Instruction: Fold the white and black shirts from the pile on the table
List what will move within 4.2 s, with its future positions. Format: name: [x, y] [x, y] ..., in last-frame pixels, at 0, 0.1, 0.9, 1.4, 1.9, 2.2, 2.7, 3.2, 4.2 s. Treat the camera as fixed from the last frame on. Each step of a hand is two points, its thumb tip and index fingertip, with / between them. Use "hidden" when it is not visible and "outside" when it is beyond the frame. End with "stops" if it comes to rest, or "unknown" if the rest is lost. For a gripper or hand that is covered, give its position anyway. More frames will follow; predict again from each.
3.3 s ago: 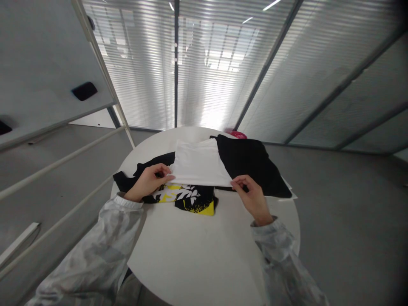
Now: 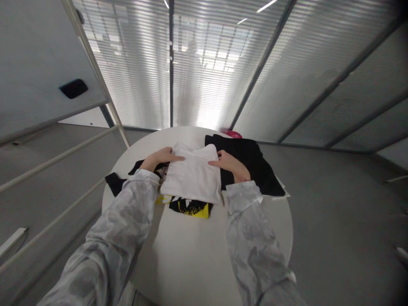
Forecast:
left hand: [183, 161]/[178, 156] [181, 164]/[178, 158] [170, 173]/[175, 165] [182, 144]/[180, 139] [188, 157]/[180, 147] [182, 154]/[173, 146] [180, 184]/[179, 179] [170, 186]/[177, 182] unknown

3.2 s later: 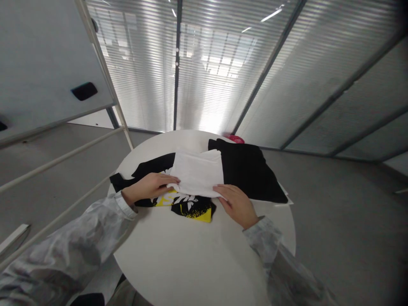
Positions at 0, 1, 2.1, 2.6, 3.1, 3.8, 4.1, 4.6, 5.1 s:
white shirt: [198, 173] [202, 181] [200, 184] [200, 183] [200, 183] stops
right hand: [220, 197]/[212, 191] [222, 147]/[226, 152] [221, 179]/[222, 169] [222, 178]/[226, 178] [226, 175]/[226, 178] [198, 209]/[200, 201] [203, 193]/[204, 195] [206, 187]/[203, 187] [199, 201]/[199, 195]

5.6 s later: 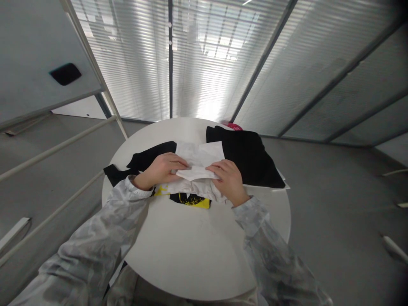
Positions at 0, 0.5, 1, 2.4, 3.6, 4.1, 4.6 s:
left hand: [187, 176]/[188, 174] [188, 175]/[177, 182] [182, 162]/[172, 163] [177, 153]/[174, 157] [183, 141]/[177, 148] [182, 144]/[177, 147] [183, 141]/[180, 145]
right hand: [210, 176]/[205, 173] [205, 179]/[204, 181] [217, 168]/[218, 169] [221, 163]/[224, 167] [220, 143]/[220, 143] [221, 142]/[221, 142] [216, 145]/[217, 146]

